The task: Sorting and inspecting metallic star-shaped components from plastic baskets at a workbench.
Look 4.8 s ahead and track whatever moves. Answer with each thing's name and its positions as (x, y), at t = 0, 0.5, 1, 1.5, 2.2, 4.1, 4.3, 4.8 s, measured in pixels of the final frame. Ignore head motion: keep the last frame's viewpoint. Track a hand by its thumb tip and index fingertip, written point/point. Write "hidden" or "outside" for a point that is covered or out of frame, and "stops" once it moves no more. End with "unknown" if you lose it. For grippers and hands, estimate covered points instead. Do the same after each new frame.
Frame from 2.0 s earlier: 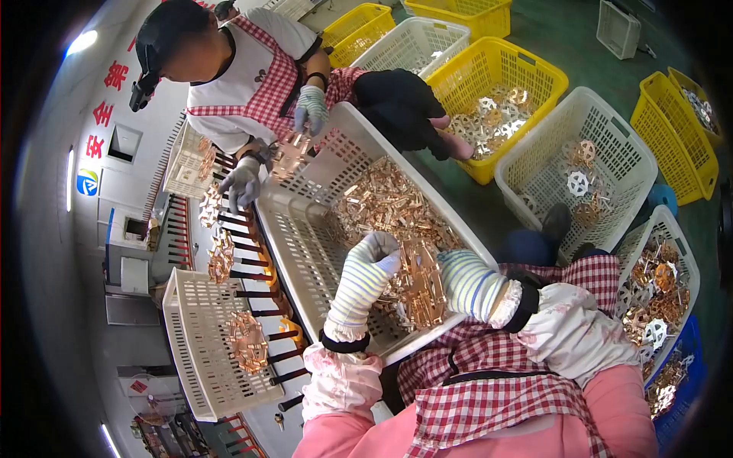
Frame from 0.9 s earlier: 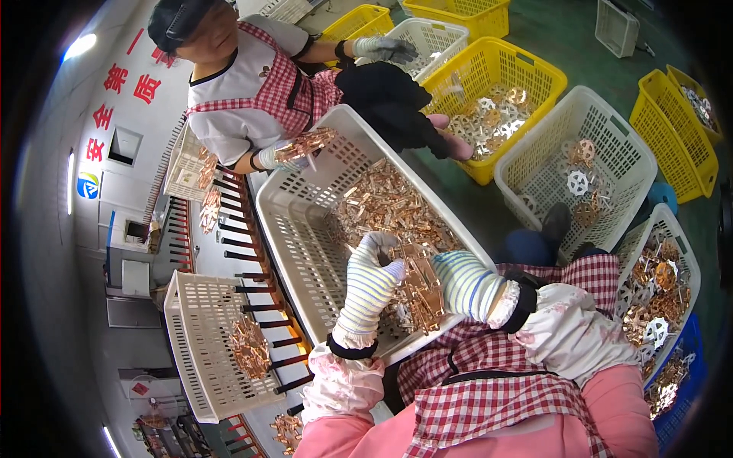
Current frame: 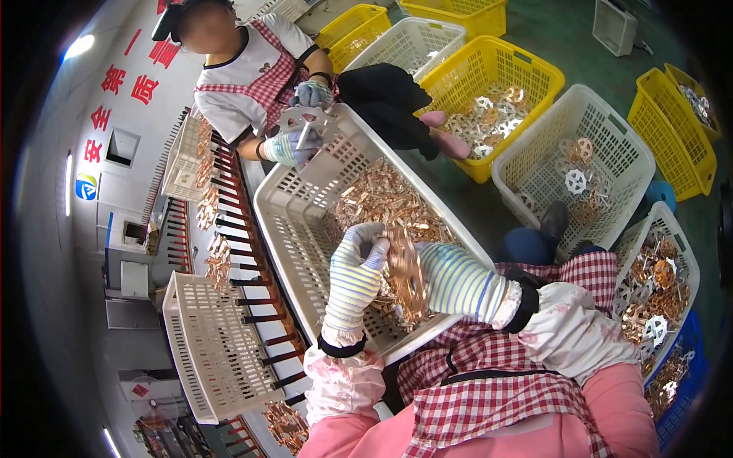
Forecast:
copper star-shaped disc with clips: (405, 273) (418, 281) (420, 278) (419, 278) (420, 286) (531, 167) hidden hidden
copper star-shaped disc with clips: hidden hidden hidden hidden hidden (226, 284) (230, 296) (429, 272)
left hand: (386, 242)/(383, 229) (381, 249)/(378, 247) (382, 250)/(373, 257) (386, 255)/(379, 257) (398, 251)/(381, 263) (226, 300)/(244, 291) (225, 302)/(235, 291) (392, 285)/(399, 268)
right hand: (422, 281)/(414, 262) (433, 294)/(440, 282) (438, 297)/(446, 292) (434, 290)/(436, 283) (425, 304)/(427, 285) (546, 156)/(513, 155) (537, 179)/(510, 184) (435, 279)/(419, 232)

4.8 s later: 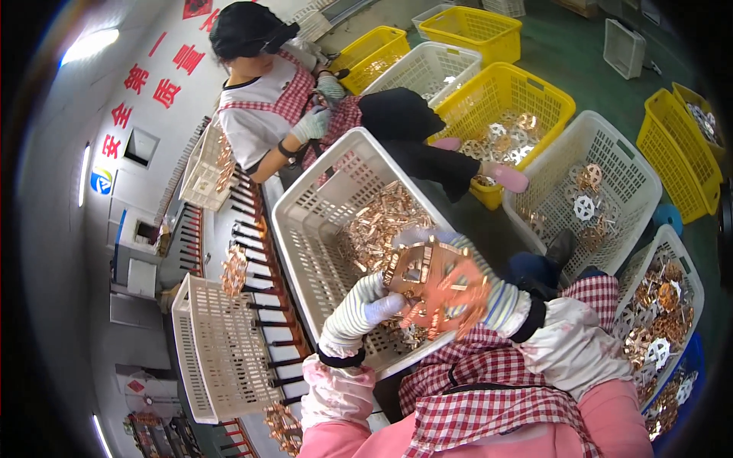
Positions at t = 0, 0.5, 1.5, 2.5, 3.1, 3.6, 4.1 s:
copper star-shaped disc with clips: (435, 286) (427, 304) (427, 308) stops
left hand: (399, 297)/(407, 282) (404, 274)/(401, 253) (414, 272)/(411, 260) (415, 269)/(414, 259) (406, 265)/(408, 257) (399, 266)/(401, 255) (409, 271)/(411, 257)
right hand: (440, 292)/(427, 248) (444, 296)/(436, 289) (447, 322)/(445, 309) (441, 323)/(444, 320) (442, 323)/(445, 302) (438, 321)/(446, 312) (435, 308)/(431, 287)

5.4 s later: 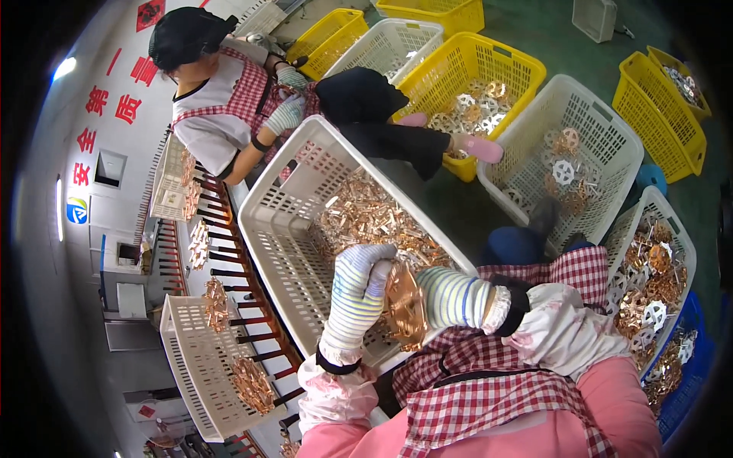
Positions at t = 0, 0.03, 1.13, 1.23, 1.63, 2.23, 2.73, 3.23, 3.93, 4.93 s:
copper star-shaped disc with clips: (403, 305) (406, 303) (414, 300) (412, 301) (402, 307) (404, 305) (413, 308) (421, 304) (417, 289) (535, 148)
left hand: (392, 269)/(391, 252) (387, 266)/(386, 251) (384, 261)/(382, 256) (382, 262)/(379, 257) (373, 263)/(368, 256) (307, 246)/(307, 243) (394, 261)/(389, 251) (420, 275)/(416, 257) (370, 251)/(373, 244) (375, 246)/(378, 239)
right hand: (424, 318)/(426, 307) (427, 316)/(427, 305) (421, 328)/(422, 305) (418, 320)/(422, 289) (421, 317)/(416, 301) (422, 313)/(428, 309) (413, 326)/(413, 305) (416, 327)/(423, 300) (415, 274)/(406, 263) (415, 351)/(402, 332)

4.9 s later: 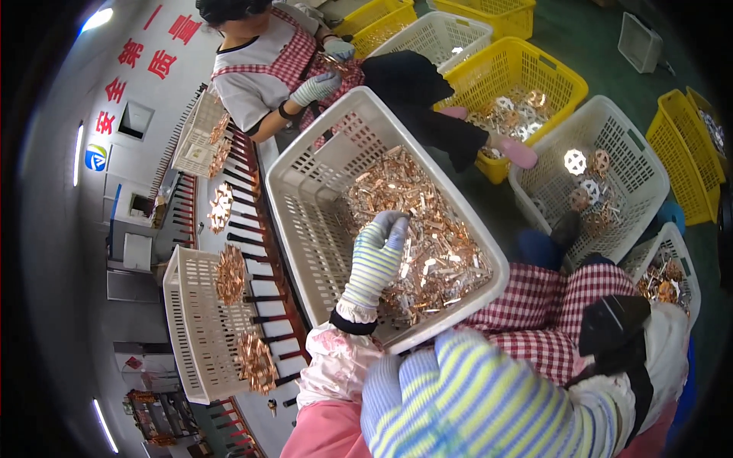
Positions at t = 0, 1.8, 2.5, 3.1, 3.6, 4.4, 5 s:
copper star-shaped disc with clips: hidden (312, 170) (352, 180) (368, 174) (363, 170) (349, 165) (376, 205)
left hand: (404, 225)/(407, 219) (284, 199)/(299, 171) (335, 209)/(343, 197) (343, 198)/(357, 193) (336, 192)/(345, 174) (320, 192)/(342, 176) (345, 202)/(373, 186)
right hand: (460, 327)/(447, 306) (573, 275)/(548, 262) (483, 136)/(478, 93) (535, 147)/(557, 126) (652, 214)/(659, 209) (398, 178)/(402, 148) (395, 202)/(395, 181)

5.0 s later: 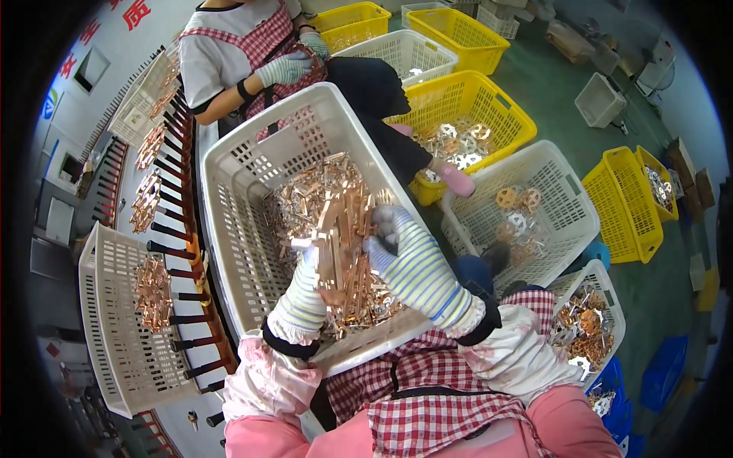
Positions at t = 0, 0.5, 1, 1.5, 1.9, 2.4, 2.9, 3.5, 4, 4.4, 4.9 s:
copper star-shaped disc with clips: (344, 243) (323, 228) (323, 203) (325, 187) (323, 179) (344, 184) (322, 166) (332, 186) (340, 189) (315, 176) (314, 187)
left hand: (316, 238)/(335, 216) (297, 224)/(326, 207) (301, 191)/(342, 178) (298, 179)/(324, 161) (304, 159)/(329, 143) (337, 150)/(365, 145) (313, 143)/(348, 145) (350, 187)/(360, 170) (350, 181)/(373, 167) (329, 189)/(345, 175) (327, 194)/(346, 170)
right hand: (365, 245)/(367, 222) (352, 246)/(354, 234) (344, 245)/(347, 232) (325, 219)/(323, 228) (325, 227)/(333, 223) (368, 158)/(378, 155) (352, 155)/(365, 149) (372, 171)/(387, 173) (359, 173)/(370, 166) (342, 205)/(360, 202) (338, 235)/(355, 223)

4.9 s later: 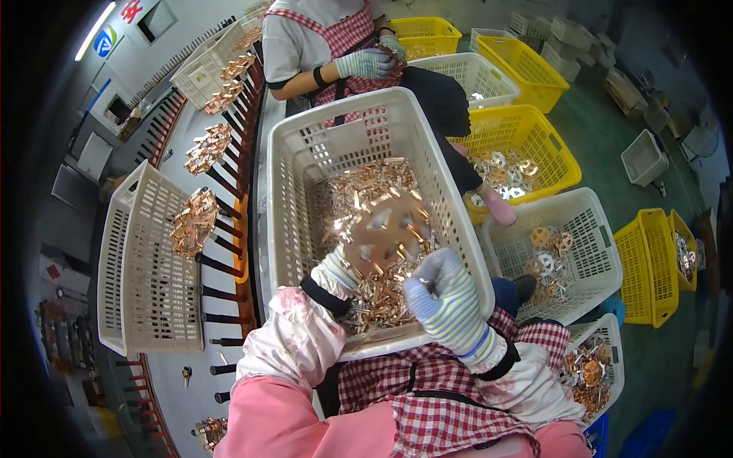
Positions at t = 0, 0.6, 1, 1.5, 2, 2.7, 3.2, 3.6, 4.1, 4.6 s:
copper star-shaped disc with clips: (386, 232) (545, 224) (543, 251) (538, 290) stops
copper star-shaped disc with clips: hidden (202, 162) (202, 162) (198, 213) (293, 195) (393, 264) (386, 293) (376, 306) (368, 303) (359, 322)
left hand: (395, 240)/(412, 221) (359, 215)/(390, 210) (351, 213)/(379, 211) (189, 227)/(206, 215) (292, 228)/(294, 207) (371, 262)/(373, 229) (371, 260)/(403, 256) (387, 286)/(405, 256) (357, 271)/(375, 250) (354, 277)/(388, 259)
right hand: (402, 280)/(416, 272) (570, 245)/(553, 233) (514, 249)/(490, 236) (398, 317)/(391, 305) (419, 280)/(415, 255) (420, 266)/(435, 256) (409, 282)/(423, 264) (413, 291)/(425, 275) (411, 307)/(417, 273) (422, 326)/(412, 313)

